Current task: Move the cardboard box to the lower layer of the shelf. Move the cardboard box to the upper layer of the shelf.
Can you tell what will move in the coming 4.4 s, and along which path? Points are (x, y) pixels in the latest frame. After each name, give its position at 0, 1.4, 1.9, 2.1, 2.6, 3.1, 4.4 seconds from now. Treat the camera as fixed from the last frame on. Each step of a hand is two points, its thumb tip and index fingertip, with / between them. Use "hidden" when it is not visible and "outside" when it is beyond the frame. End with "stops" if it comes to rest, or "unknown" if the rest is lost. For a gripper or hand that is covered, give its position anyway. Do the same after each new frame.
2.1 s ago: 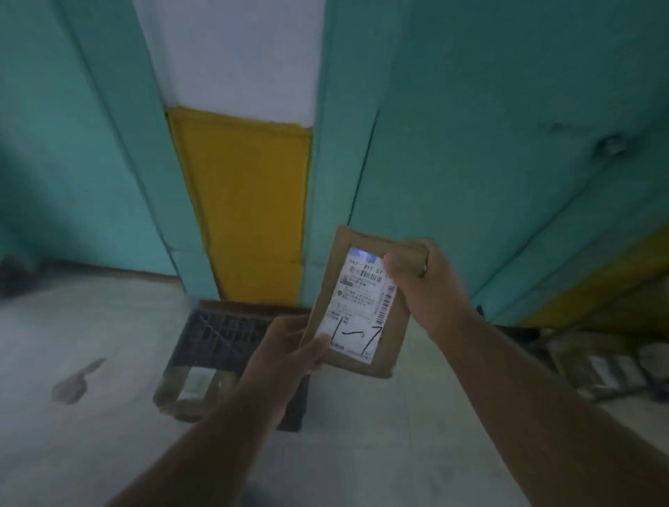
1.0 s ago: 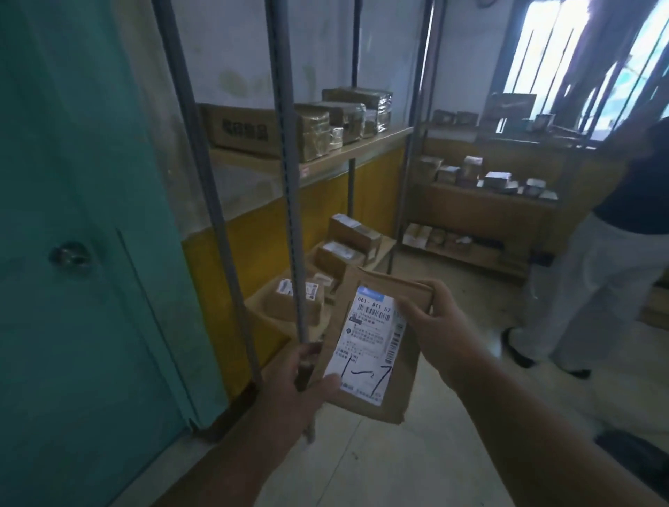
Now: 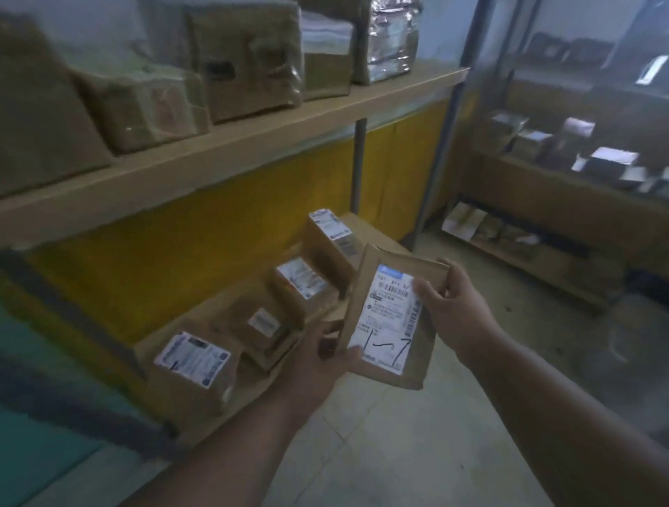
flat cardboard box with blue-topped 1-7 label: (391, 316) (370, 226) (369, 233) stops
left hand: (364, 345)/(353, 325) (378, 247)/(366, 252) (401, 287)/(394, 287) (416, 389)/(404, 388) outside unknown
right hand: (419, 275)/(432, 259) (373, 218)/(366, 212) (390, 241)/(370, 230) (405, 330)/(372, 313) outside unknown

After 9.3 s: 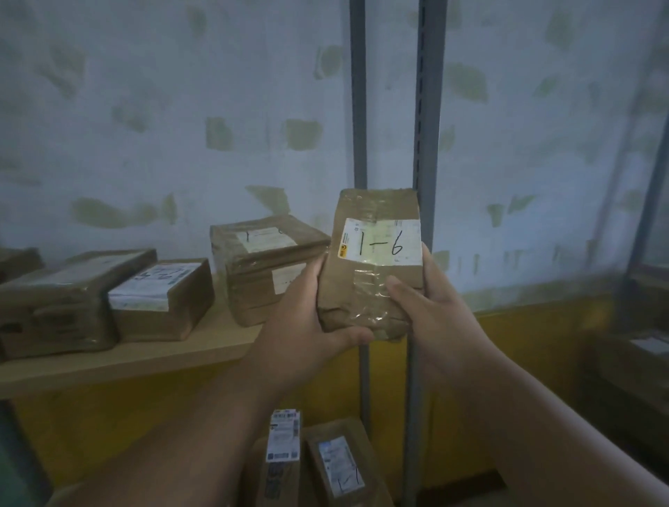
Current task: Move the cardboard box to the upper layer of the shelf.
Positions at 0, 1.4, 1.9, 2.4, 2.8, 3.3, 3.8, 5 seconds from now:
crumpled taped cardboard box marked 1-6: (374, 261) (362, 261) (339, 261) (344, 280) (319, 275) (332, 284) stops
large taped cardboard box with two white labels: (270, 268) (265, 268) (256, 266) (260, 265) (254, 265) (261, 262) stops
long cardboard box with black print: (17, 263) (17, 263) (17, 263) (17, 263) (17, 263) (17, 263) (17, 263) outside
left hand: (379, 337)/(354, 256) (221, 278)/(240, 257) (229, 275)/(237, 251) (227, 287)/(238, 256) (232, 298)/(238, 261) (128, 401)/(121, 359) outside outside
right hand: (387, 278)/(390, 237) (361, 275)/(373, 238) (350, 261)/(350, 253) (363, 257)/(360, 265) (293, 257)/(307, 241) (117, 307)/(142, 259) outside outside

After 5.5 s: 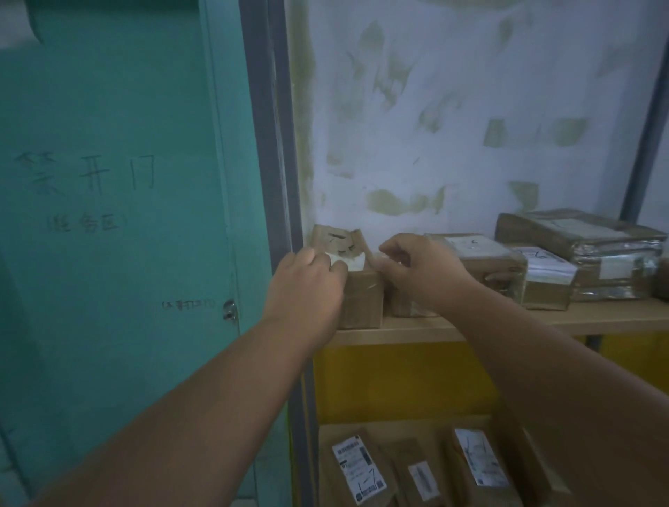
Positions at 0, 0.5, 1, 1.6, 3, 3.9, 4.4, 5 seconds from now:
long cardboard box with black print: (347, 277) (322, 274) stops
small taped cardboard box with yellowish label: (406, 298) (418, 287) (410, 294) (417, 292) hidden (425, 293) stops
medium cardboard box with black mark and white label: (483, 268) (483, 268) (483, 268) (466, 272) (472, 277) (464, 272) stops
left hand: (331, 291)/(335, 276) (408, 290)/(404, 278) (379, 314)/(389, 306) (417, 305)/(408, 295) (462, 277)/(459, 253) (545, 296)/(543, 275) (546, 301)/(536, 271) (556, 297)/(550, 279)
right hand: (378, 257)/(379, 248) (438, 288)/(442, 280) (430, 293)/(433, 303) (483, 274)/(475, 250) (506, 266)/(494, 253) (569, 271)/(550, 260) (570, 276)/(563, 276) (583, 269)/(571, 261)

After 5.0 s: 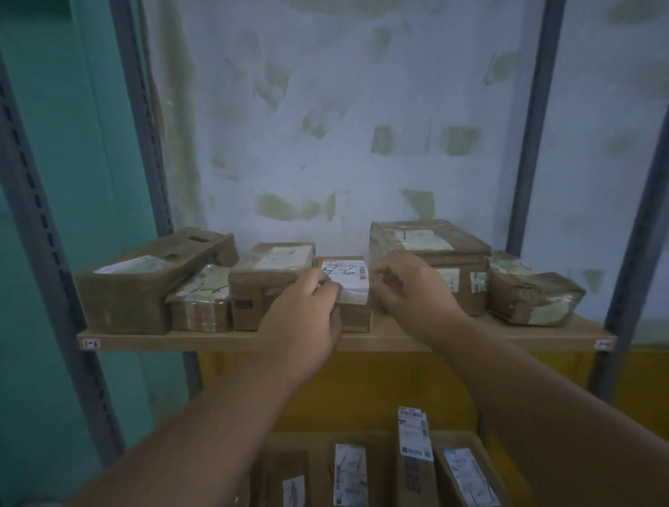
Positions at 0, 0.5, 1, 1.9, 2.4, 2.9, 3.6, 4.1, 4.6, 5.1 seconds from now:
crumpled taped cardboard box marked 1-6: (531, 291) (531, 291) (531, 291) (531, 291) (534, 286) (531, 284) (510, 287) (509, 290) (519, 288) (576, 289)
large taped cardboard box with two white labels: (433, 261) (429, 266) (420, 273) (425, 279) (414, 293) stops
small cardboard box with white label covering its top: (346, 292) (355, 313) stops
left hand: (334, 308)/(336, 290) (400, 243)/(387, 232) (395, 237)/(380, 256) (402, 243)/(376, 272) (517, 258)/(505, 237) (514, 269)/(509, 249) (493, 278)/(488, 262) (489, 277)/(483, 260) (516, 267)/(514, 245) (552, 288)/(539, 252)
right hand: (375, 280)/(371, 271) (471, 236)/(472, 230) (469, 237)/(464, 248) (464, 239)/(461, 249) (559, 273)/(557, 258) (548, 285)/(563, 264) (534, 289)/(542, 282) (528, 289)/(536, 281) (578, 257)/(595, 231) (628, 261)/(623, 226)

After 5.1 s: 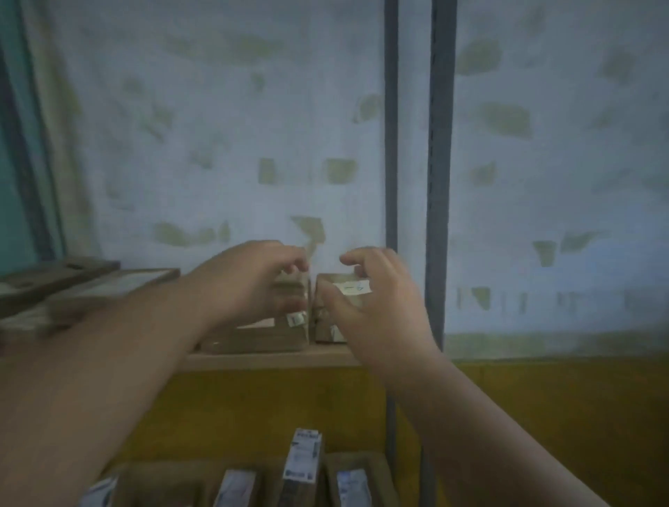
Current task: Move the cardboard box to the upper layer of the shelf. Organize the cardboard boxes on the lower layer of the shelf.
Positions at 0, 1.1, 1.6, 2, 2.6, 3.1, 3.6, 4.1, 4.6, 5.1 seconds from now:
left hand: (309, 305)/(311, 273) outside outside outside outside outside outside outside outside outside
right hand: (322, 280)/(338, 250) outside/(2, 444) (30, 496)/(51, 474) outside/(109, 493) outside/(103, 506) outside/(116, 480) (150, 503)/(166, 477) outside/(179, 489) outside/(173, 489) outside/(182, 495)

